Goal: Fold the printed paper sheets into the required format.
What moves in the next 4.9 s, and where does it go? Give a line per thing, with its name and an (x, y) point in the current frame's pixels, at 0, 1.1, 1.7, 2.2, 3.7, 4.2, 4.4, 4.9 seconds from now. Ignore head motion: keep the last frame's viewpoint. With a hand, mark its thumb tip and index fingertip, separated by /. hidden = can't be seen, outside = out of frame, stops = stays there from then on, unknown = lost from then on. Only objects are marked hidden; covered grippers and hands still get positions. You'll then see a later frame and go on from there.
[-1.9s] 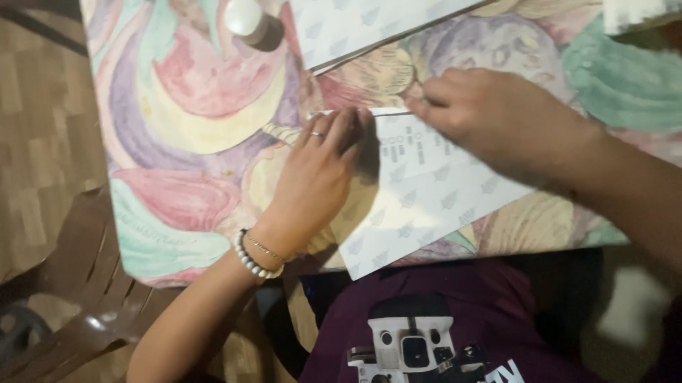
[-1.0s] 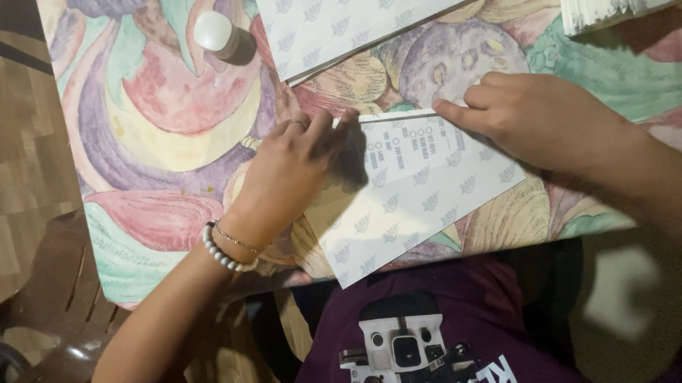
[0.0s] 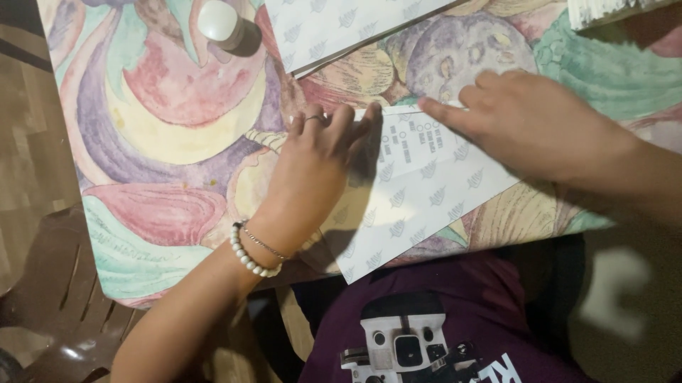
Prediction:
white printed paper sheet: (405, 179) (405, 178) (411, 175) (417, 174) (436, 163) (556, 43) (449, 100) (447, 128)
left hand: (339, 148)/(371, 116) (373, 153)/(396, 108) (371, 149)/(410, 99) (366, 147)/(413, 108) (449, 86)/(468, 74) (437, 81)/(458, 60) (376, 119)/(301, 34) (336, 123)/(337, 99)
right hand: (489, 120)/(420, 98) (485, 116)/(428, 101) (478, 111)/(432, 98) (553, 115)/(526, 95) (628, 128)/(645, 83) (535, 131)/(583, 45) (561, 113)/outside (467, 81)/(397, 63)

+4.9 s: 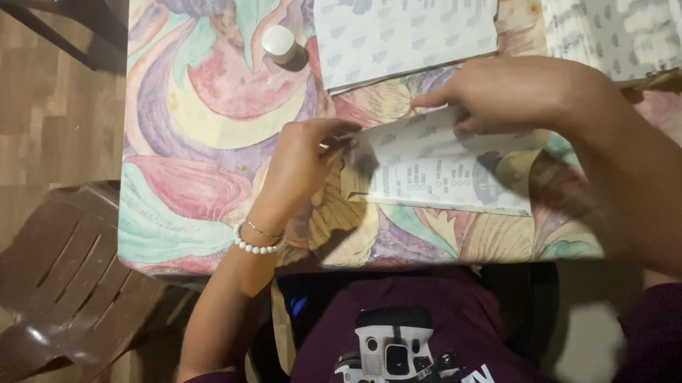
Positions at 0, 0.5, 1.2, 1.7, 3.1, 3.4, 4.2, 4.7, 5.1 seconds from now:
left hand: (359, 144)/(362, 126) (340, 143)/(350, 138) (360, 200)/(362, 197) (352, 203)/(361, 190) (360, 198)/(363, 195) (360, 207)/(364, 196) (354, 204)/(368, 207) (352, 205)/(367, 205) (369, 216)/(387, 203)
right hand: (467, 127)/(413, 106) (412, 233)/(398, 211) (413, 233)/(399, 216) (416, 224)/(403, 211) (440, 202)/(425, 198) (469, 196)/(458, 191) (492, 197)/(481, 193) (487, 200)/(484, 196) (482, 205)/(482, 196)

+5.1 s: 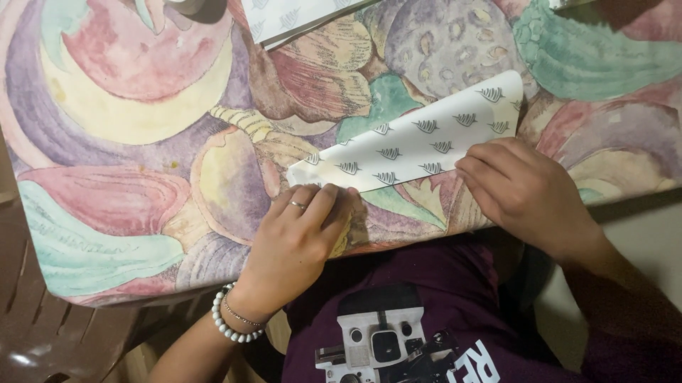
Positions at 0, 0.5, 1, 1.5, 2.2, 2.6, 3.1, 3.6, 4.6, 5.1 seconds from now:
white printed paper sheet: (423, 144) (422, 143) (423, 141) (421, 141) (409, 140) (407, 142) (403, 138) (407, 135) (390, 141) (405, 133)
left hand: (331, 212)/(350, 193) (336, 205)/(345, 198) (332, 208)/(343, 189) (326, 203)/(337, 198) (319, 215)/(350, 185) (300, 220)/(364, 176) (343, 205)/(365, 179) (330, 202)/(353, 199) (338, 195)/(360, 173) (335, 202)/(381, 160)
right hand: (463, 175)/(461, 164) (441, 177)/(433, 171) (479, 170)/(466, 164) (476, 175)/(465, 167) (368, 183)/(356, 129) (482, 99)/(486, 79) (458, 171)/(445, 161) (487, 158)/(473, 158) (388, 161)/(378, 122) (482, 92)/(482, 74)

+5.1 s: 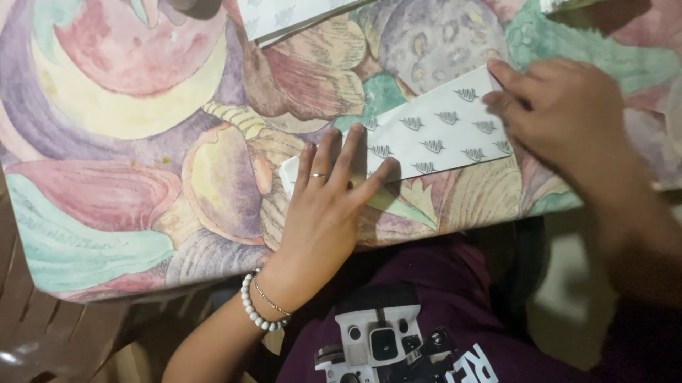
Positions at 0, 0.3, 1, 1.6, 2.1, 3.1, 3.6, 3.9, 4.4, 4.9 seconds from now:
white printed paper sheet: (410, 136) (408, 133) (400, 138) (417, 149) (416, 154) outside hidden hidden hidden hidden
white printed paper sheet: (286, 13) (286, 13) (286, 13) (286, 13) (286, 13) (286, 13) (286, 13) (286, 13) outside outside
left hand: (340, 204)/(388, 162) (348, 200)/(394, 160) (344, 195)/(375, 167) (336, 210)/(331, 166) (342, 206)/(328, 161) (348, 219)/(295, 171) (344, 207)/(288, 149) (233, 52)/outside (248, 13)/outside (272, 36)/(277, 41)
right hand: (488, 96)/(487, 78) (459, 170)/(459, 146) (405, 154)/(394, 117) (474, 103)/(485, 73) (458, 100)/(459, 95) outside outside (337, 33)/outside outside outside

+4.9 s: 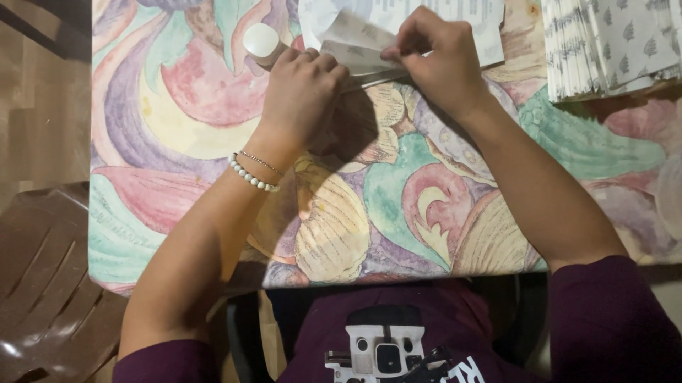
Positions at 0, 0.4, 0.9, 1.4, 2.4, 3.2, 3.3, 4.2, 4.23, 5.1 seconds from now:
white printed paper sheet: (389, 30) (387, 28) (387, 36) (451, 67) (430, 116) (432, 112) (431, 109) (429, 118) (427, 118) (401, 148)
left hand: (328, 82)/(332, 86) (331, 71)/(336, 87) (352, 64)/(351, 70) (263, 65)/(306, 95) (299, 123)/(303, 122) (299, 127)/(307, 123) (302, 132)/(312, 123) (302, 137)/(309, 116) (302, 137)/(309, 115) (299, 140)/(309, 132)
right hand: (392, 53)/(398, 47) (377, 67)/(376, 43) (372, 74)/(373, 67) (418, 126)/(440, 123) (468, 126)/(538, 43) (469, 115)/(525, 49) (475, 123)/(524, 54) (471, 133)/(513, 66) (480, 138)/(524, 60) (443, 71)/(457, 68)

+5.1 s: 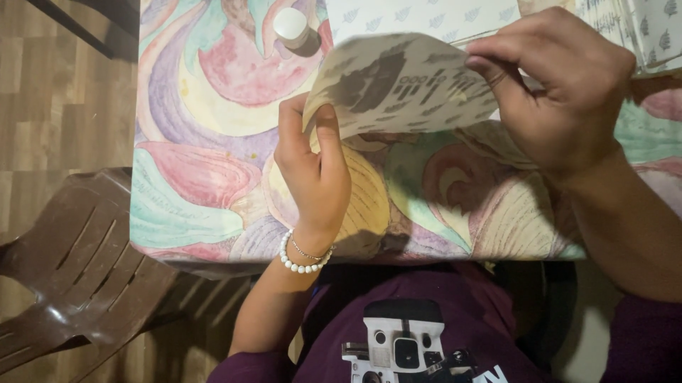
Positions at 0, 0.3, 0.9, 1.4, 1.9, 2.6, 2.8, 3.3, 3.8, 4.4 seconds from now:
white printed paper sheet: (405, 85) (423, 185) (417, 202) (424, 199) (419, 199) (421, 204) (421, 202) (419, 202) (419, 206) (432, 198)
left hand: (319, 116)/(328, 109) (340, 199)/(344, 192) (358, 130)/(362, 134) (354, 131)/(358, 136) (350, 133)/(354, 135) (341, 141)/(349, 141) (341, 152)/(338, 152) (343, 147)/(345, 151) (359, 158)/(371, 139) (364, 172)/(378, 147)
right hand: (459, 49)/(473, 45) (495, 123)/(493, 117) (414, 133)/(415, 131) (416, 128)/(418, 124) (419, 131)/(422, 129) (439, 137)/(409, 124) (442, 144)/(400, 127) (438, 145)/(398, 133) (437, 149)/(401, 138) (486, 139)/(463, 127)

